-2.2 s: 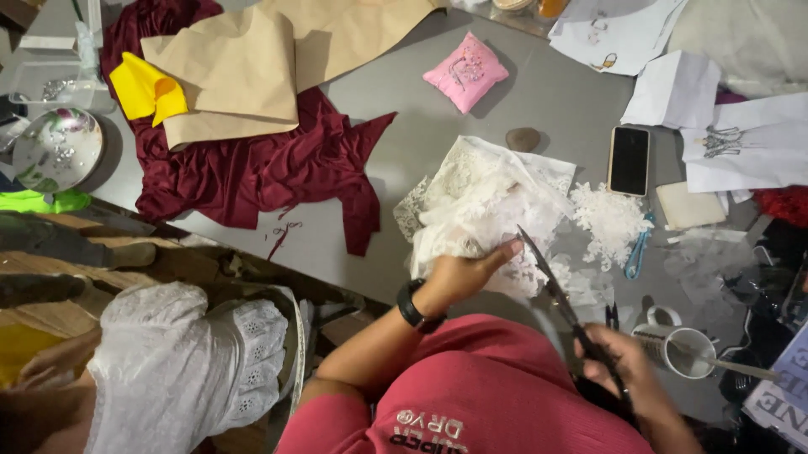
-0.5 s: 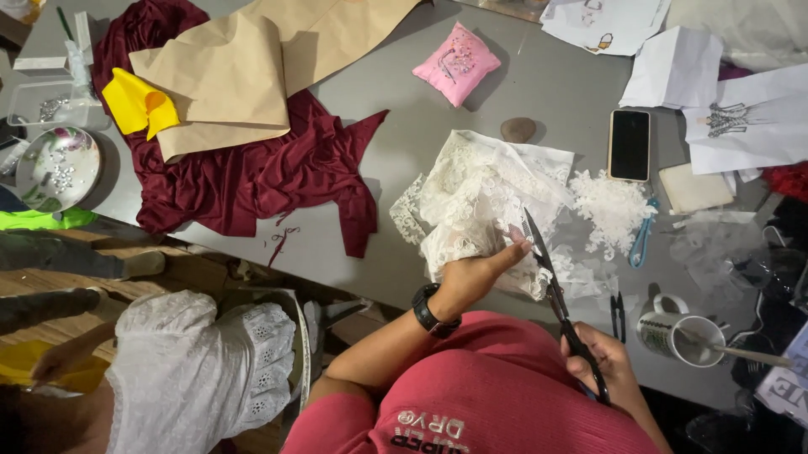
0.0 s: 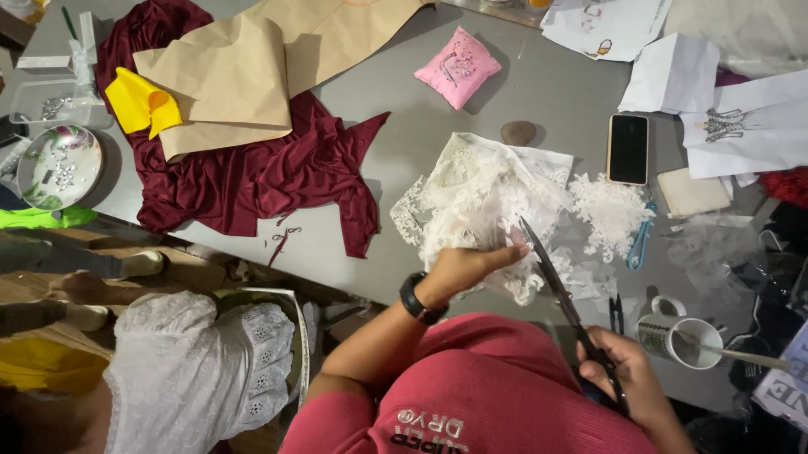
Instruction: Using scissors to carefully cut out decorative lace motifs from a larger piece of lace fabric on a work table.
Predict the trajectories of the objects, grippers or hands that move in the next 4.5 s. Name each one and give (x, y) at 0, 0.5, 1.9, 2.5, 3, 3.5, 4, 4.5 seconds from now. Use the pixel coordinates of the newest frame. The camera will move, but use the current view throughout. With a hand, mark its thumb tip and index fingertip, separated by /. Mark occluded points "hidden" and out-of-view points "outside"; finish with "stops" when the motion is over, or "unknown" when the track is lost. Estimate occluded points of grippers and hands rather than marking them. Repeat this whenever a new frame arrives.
large black tailor's scissors: (569, 313) (581, 312) (555, 295) (559, 298) (546, 305) (542, 303) (545, 303) (549, 302)
white lace fabric: (482, 214) (481, 213) (462, 209) (464, 210) (459, 210) stops
left hand: (519, 255)/(505, 264) (514, 257)/(482, 261) (494, 229)/(491, 206) (475, 213)/(484, 207) (495, 233)/(493, 198) (491, 240)/(475, 203) (494, 246)/(481, 195) (493, 246)/(479, 194)
right hand: (577, 364)/(580, 363) (594, 364)/(610, 368) (563, 344)/(565, 344) (562, 352)/(569, 351) (553, 354)/(560, 358) (549, 352)/(555, 359) (558, 354)/(558, 353) (561, 352)/(566, 352)

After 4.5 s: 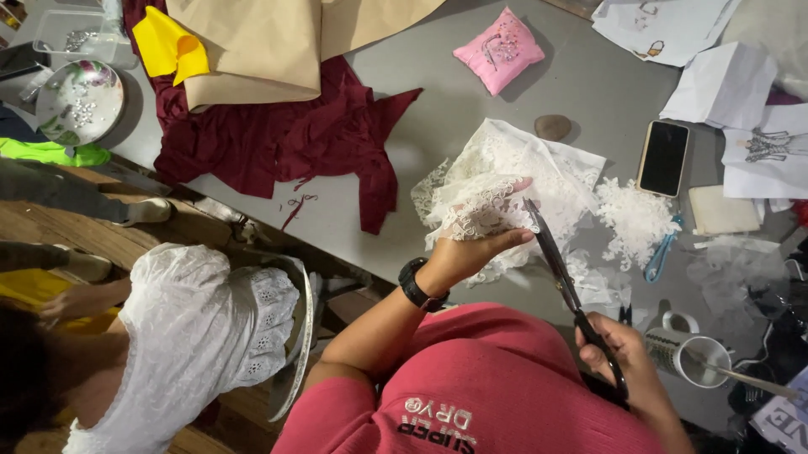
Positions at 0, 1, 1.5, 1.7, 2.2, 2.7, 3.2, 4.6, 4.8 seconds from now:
large black tailor's scissors: (572, 300) (602, 302) (599, 299) (584, 304) (562, 303) (568, 300) (571, 302) (561, 301) (563, 306)
left hand: (532, 235)/(525, 180) (535, 250)/(548, 189) (534, 250)/(547, 190) (534, 237)/(542, 195) (529, 233)/(528, 218) (532, 233)/(527, 209) (525, 236)/(524, 217) (527, 231)/(525, 251) (529, 234)/(535, 236)
right hand: (579, 351)/(581, 352) (635, 359)/(626, 354) (621, 356)/(630, 356) (599, 353)/(602, 358) (576, 355)/(569, 355) (576, 353)/(575, 352) (580, 350)/(582, 352) (570, 351)/(561, 350) (573, 354)/(567, 355)

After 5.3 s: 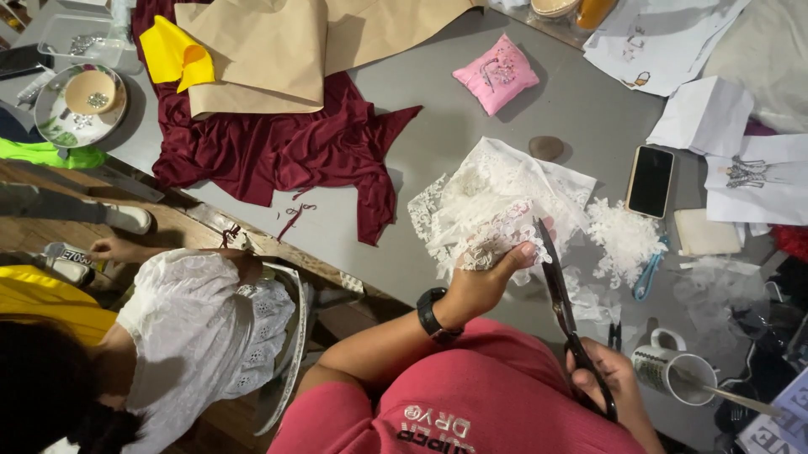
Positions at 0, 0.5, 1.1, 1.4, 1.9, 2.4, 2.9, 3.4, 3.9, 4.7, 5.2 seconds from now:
large black tailor's scissors: (567, 320) (576, 323) (589, 326) (593, 328) (575, 323) (560, 324) (555, 317) (552, 317) (554, 318) (569, 316) (576, 319)
left hand: (529, 252)/(535, 247) (523, 257)/(525, 220) (525, 268)/(523, 266) (524, 271)/(532, 256) (501, 218)/(528, 196) (518, 247)/(499, 192) (528, 251)/(495, 195) (524, 253)/(483, 198) (521, 250)/(480, 198) (520, 257)/(514, 189) (522, 261)/(516, 190)
right hand: (574, 375)/(571, 374) (601, 377)/(591, 375) (600, 380)/(612, 381) (602, 384)/(616, 383) (574, 372)/(615, 373) (557, 372)/(565, 376) (562, 368)/(557, 373) (551, 365)/(550, 371) (554, 367)/(557, 374) (592, 376)/(579, 371) (599, 377)/(588, 374)

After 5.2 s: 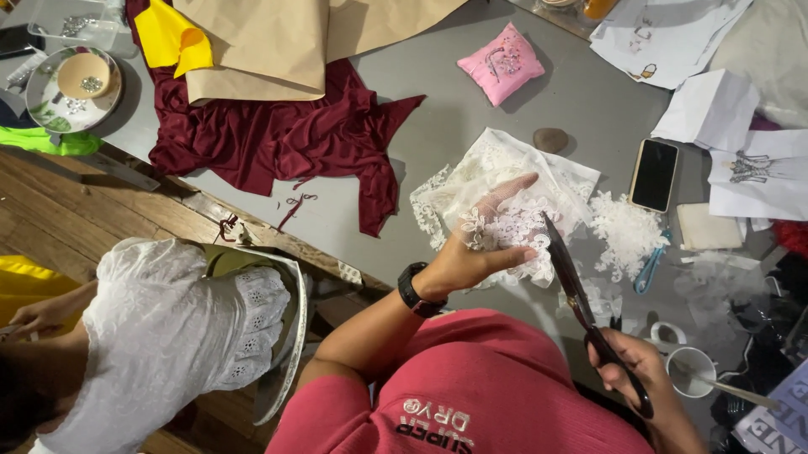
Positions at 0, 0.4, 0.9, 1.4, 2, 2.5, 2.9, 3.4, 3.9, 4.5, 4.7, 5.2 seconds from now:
large black tailor's scissors: (583, 311) (593, 313) (598, 318) (609, 323) (602, 317) (581, 312) (575, 312) (572, 308) (580, 337) (615, 324) (626, 312) (605, 305)
white lace fabric: (505, 206) (505, 210) (506, 215) (506, 223) (507, 222) (509, 211) (513, 208) (512, 206) (509, 217) (512, 207) (517, 209) (515, 214)
left hand: (534, 252)/(528, 180) (529, 255)/(535, 179) (520, 266)/(545, 190) (513, 285)/(560, 212) (520, 283)/(559, 203) (539, 260)/(538, 178) (545, 266)/(538, 179) (545, 274)/(534, 186) (493, 268)/(533, 234) (491, 240)/(534, 191) (489, 248)/(539, 194) (522, 222)/(513, 228)
right hand: (606, 369)/(593, 366) (615, 374)/(611, 370) (616, 378)/(630, 379) (638, 377)/(653, 381) (643, 368)/(627, 369) (597, 371)/(589, 358) (596, 373)/(584, 360) (583, 364)/(577, 361) (606, 398)/(596, 387) (616, 387)/(639, 375) (614, 366)/(657, 359) (604, 351)/(657, 355)

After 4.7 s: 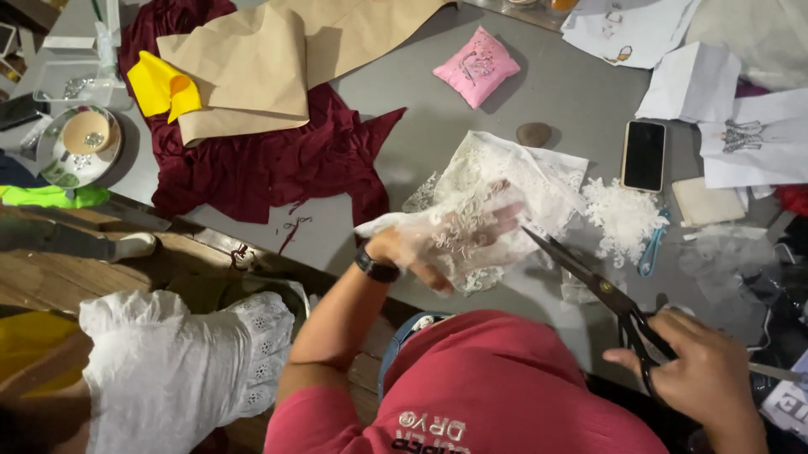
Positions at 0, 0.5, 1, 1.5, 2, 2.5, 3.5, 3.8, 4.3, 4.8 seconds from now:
large black tailor's scissors: (615, 298) (593, 293) (601, 296) (599, 299) (596, 296) (591, 299) (578, 298) (572, 296) (571, 295) (581, 298)
left hand: (465, 249)/(511, 191) (496, 220)/(497, 226) (509, 236)/(497, 265) (522, 250)/(529, 235) (527, 242)/(524, 208) (522, 245)/(506, 192) (519, 233)/(504, 183) (521, 234)/(489, 182) (521, 236)/(480, 182) (521, 241)/(484, 180)
right hand: (609, 353)/(652, 341) (597, 339)/(651, 337) (600, 348)/(657, 347) (599, 362)/(638, 348) (586, 356)/(629, 344) (578, 354)/(622, 344) (563, 347)/(608, 358) (553, 345)/(596, 350) (552, 349)/(596, 356) (571, 355)/(619, 362)

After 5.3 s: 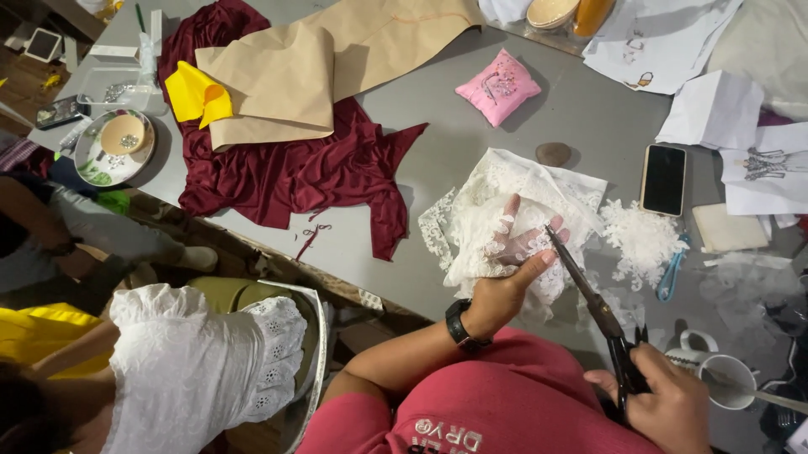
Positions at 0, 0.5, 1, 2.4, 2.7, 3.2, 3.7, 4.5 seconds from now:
large black tailor's scissors: (601, 314) (589, 313) (606, 327) (616, 337) (615, 329) (607, 332) (608, 333) (601, 327)
white lace fabric: (511, 227) (514, 227) (515, 223) (489, 225) (500, 219) stops
left hand: (550, 258)/(515, 196) (552, 256)/(516, 201) (498, 239)/(512, 234) (535, 254)/(540, 250) (535, 251)/(542, 237) (538, 248)/(533, 207) (550, 255)/(541, 206) (551, 256)/(549, 246)
right hand: (587, 373)/(634, 382) (574, 371)/(621, 384) (611, 380)/(621, 386) (619, 398)/(669, 401) (609, 382)/(646, 381) (602, 384)/(650, 394) (612, 390)/(622, 381) (605, 381)/(615, 380)

